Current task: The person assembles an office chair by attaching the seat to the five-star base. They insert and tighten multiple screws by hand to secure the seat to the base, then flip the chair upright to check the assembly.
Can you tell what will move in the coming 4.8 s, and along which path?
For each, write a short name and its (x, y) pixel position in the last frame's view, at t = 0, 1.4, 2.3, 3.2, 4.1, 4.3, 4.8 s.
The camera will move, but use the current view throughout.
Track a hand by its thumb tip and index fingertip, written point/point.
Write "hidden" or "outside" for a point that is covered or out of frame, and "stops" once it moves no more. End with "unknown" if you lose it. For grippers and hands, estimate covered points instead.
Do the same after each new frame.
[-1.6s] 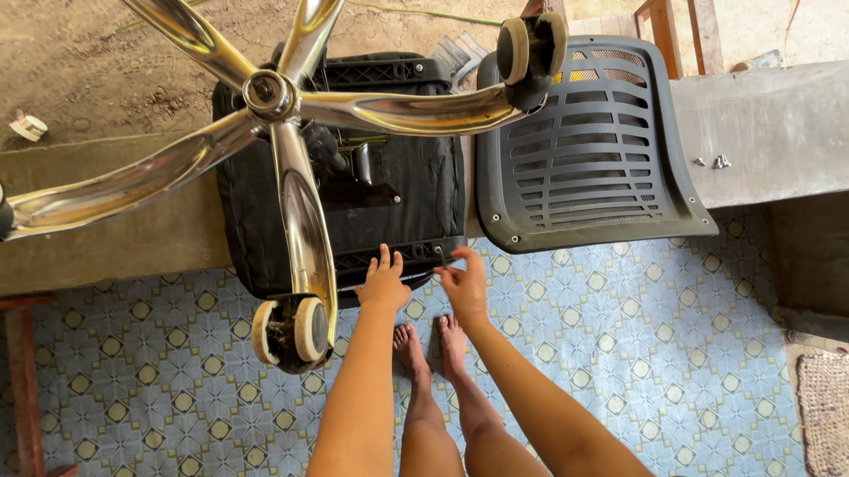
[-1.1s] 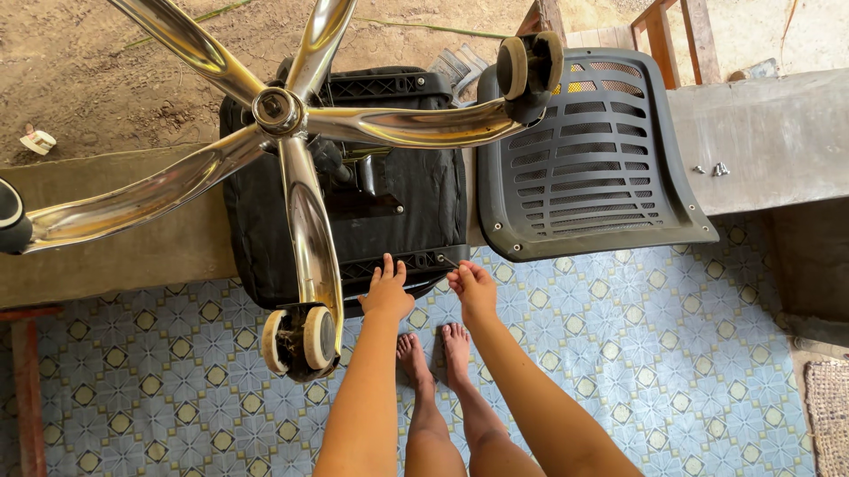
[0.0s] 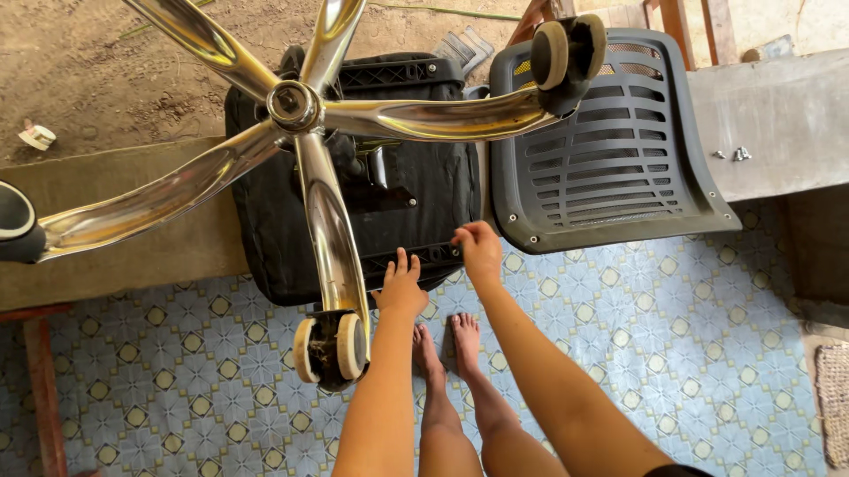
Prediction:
small dark hex key: (455, 241) (461, 257) hidden hidden (462, 249) stops
left hand: (419, 295)/(415, 255) (414, 294)/(411, 255) (414, 298)/(411, 257) (415, 297)/(412, 256) (417, 281)/(410, 255) (429, 270)/(420, 247) (454, 249)/(457, 244)
right hand: (459, 227)/(461, 228) (464, 268)/(470, 263) (450, 232)/(445, 232) (438, 276)/(438, 268) (471, 255)/(471, 248) stops

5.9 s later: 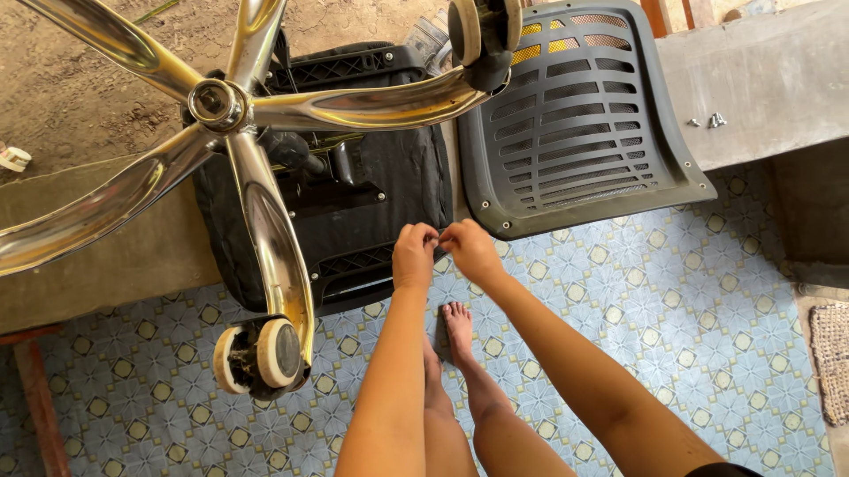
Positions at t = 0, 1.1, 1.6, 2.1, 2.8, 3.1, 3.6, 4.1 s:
left hand: (437, 238)/(433, 234) (440, 231)/(431, 243) (433, 230)/(429, 246) (445, 225)/(440, 241) (456, 231)/(445, 246) (429, 222)/(440, 245) (458, 225)/(464, 217) (595, 207)/(601, 209)
right hand: (445, 242)/(446, 237) (444, 222)/(452, 233) (444, 226)/(454, 237) (457, 224)/(464, 235) (473, 216)/(474, 226) (497, 207)/(487, 224) (467, 228)/(465, 226) (611, 215)/(605, 216)

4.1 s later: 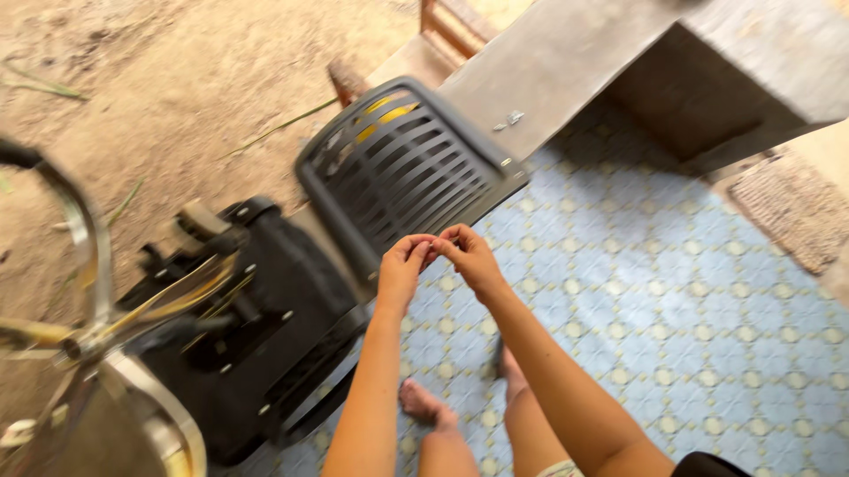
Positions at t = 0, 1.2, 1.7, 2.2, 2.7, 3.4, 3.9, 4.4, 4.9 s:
long silver screw: hidden (562, 103) (565, 74) stops
left hand: (426, 242)/(434, 239) (535, 115)/(531, 97) (526, 107)/(518, 103) (523, 112)/(518, 112) (515, 121)/(509, 119) (495, 155)/(490, 153) stops
right hand: (437, 242)/(440, 243) (570, 102)/(574, 102) (574, 71)/(577, 71) (569, 76)/(575, 74) (575, 73)/(581, 77) (534, 87)/(520, 79) (518, 98)/(512, 106) (521, 91)/(514, 98) (527, 92)/(521, 98)

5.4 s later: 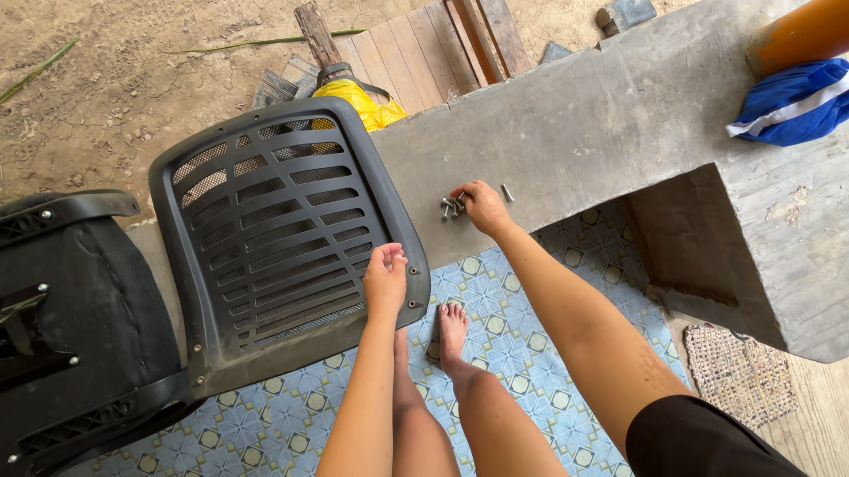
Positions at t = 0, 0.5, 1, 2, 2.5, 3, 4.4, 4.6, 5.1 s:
small dark hex key: hidden hidden hidden hidden hidden hidden (126, 436) (124, 416) (121, 399)
left hand: (399, 258)/(397, 247) (415, 238)/(416, 222) (438, 216)/(434, 196) (436, 217)/(431, 198) (395, 259)/(389, 243) (265, 350)/(266, 333) outside outside outside
right hand: (463, 197)/(455, 196) (465, 198)/(456, 196) (467, 196)/(456, 191) (477, 194)/(465, 187) (451, 259)/(440, 247) (281, 373)/(278, 361) (126, 425)/(131, 419) (127, 421)/(134, 412) (125, 404)/(132, 397)

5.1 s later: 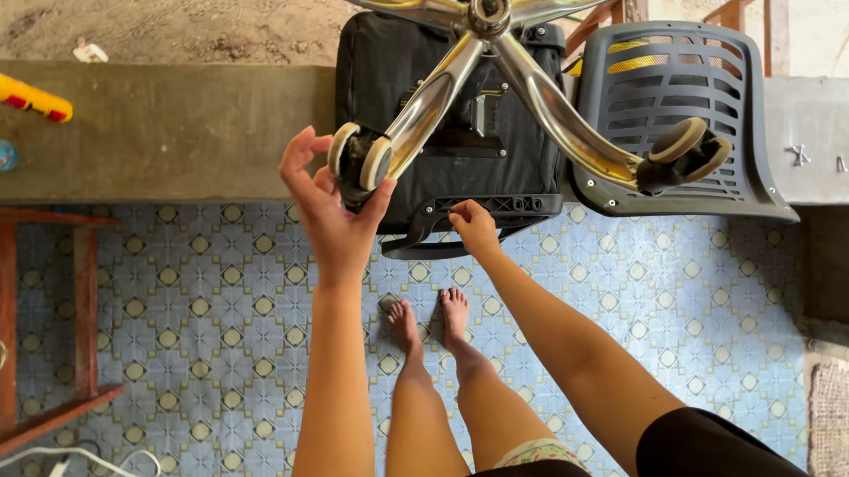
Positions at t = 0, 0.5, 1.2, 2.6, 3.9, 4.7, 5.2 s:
small dark hex key: (446, 211) (435, 203) (432, 202) (428, 201) (401, 207) (435, 196) hidden
left hand: (393, 180)/(310, 138) (385, 173)/(300, 115) (388, 177)/(312, 111) (369, 177)/(294, 113) (395, 207)/(396, 199) (423, 216)/(427, 196) (400, 204)/(401, 188)
right hand: (452, 215)/(453, 213) (439, 208)/(444, 205) (433, 207)/(435, 201) (442, 202)/(433, 203) (402, 210)/(406, 202) (444, 195)/(447, 198) (406, 195)/(407, 193)

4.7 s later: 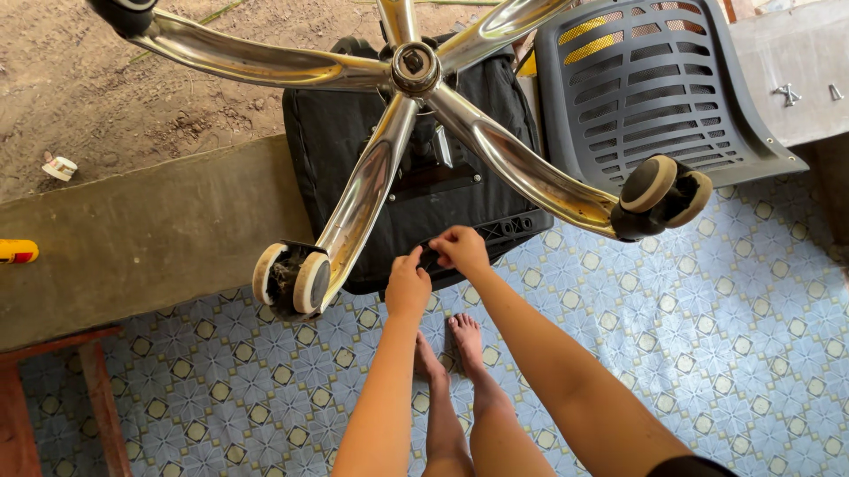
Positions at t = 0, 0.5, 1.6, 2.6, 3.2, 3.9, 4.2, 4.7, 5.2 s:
small dark hex key: (427, 246) hidden (424, 253) (417, 271) (438, 267) hidden hidden hidden (420, 255)
left hand: (421, 269)/(419, 249) (395, 266)/(392, 250) (408, 263)/(412, 257) (409, 298)/(412, 276) (430, 291)/(425, 261) (427, 292)/(425, 275) (395, 295)/(392, 283) (414, 290)/(416, 262) (413, 282)/(407, 256)
right hand: (435, 243)/(439, 245) (398, 256)/(399, 254) (431, 246)/(435, 245) (418, 283)/(419, 287) (450, 266)/(449, 265) (412, 258)/(408, 251) (402, 283)/(397, 286) (418, 292)/(415, 280) (429, 251)/(433, 253)

